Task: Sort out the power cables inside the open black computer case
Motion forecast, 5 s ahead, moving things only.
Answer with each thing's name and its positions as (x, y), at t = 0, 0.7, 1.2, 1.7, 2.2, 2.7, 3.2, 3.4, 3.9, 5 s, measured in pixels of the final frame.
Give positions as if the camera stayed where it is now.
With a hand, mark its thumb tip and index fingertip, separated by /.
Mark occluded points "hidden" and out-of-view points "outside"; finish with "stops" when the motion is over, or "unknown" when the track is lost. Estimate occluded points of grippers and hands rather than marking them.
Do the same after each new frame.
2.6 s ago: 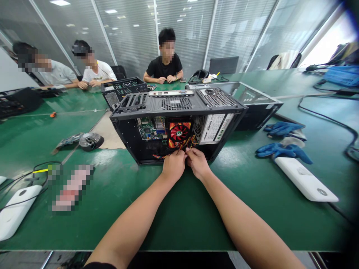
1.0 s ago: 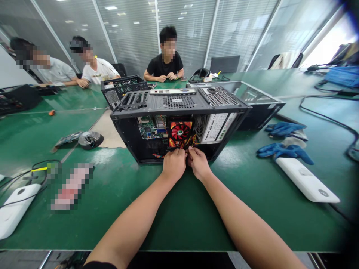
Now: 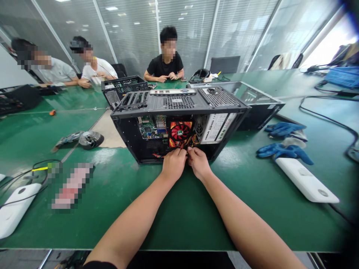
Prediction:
yellow and black twisted power cable: (187, 147) (188, 147) (187, 146) (187, 147) (187, 148) (188, 147) (188, 147) (188, 147) (188, 147) (180, 160)
left hand: (186, 157)/(184, 155) (185, 154)/(184, 155) (185, 155)/(184, 156) (185, 155)/(185, 156) (185, 155)/(184, 156) (186, 154)/(184, 155) (185, 153)/(183, 155) (185, 153)/(184, 155) (185, 154)/(184, 155) (109, 181)/(102, 180)

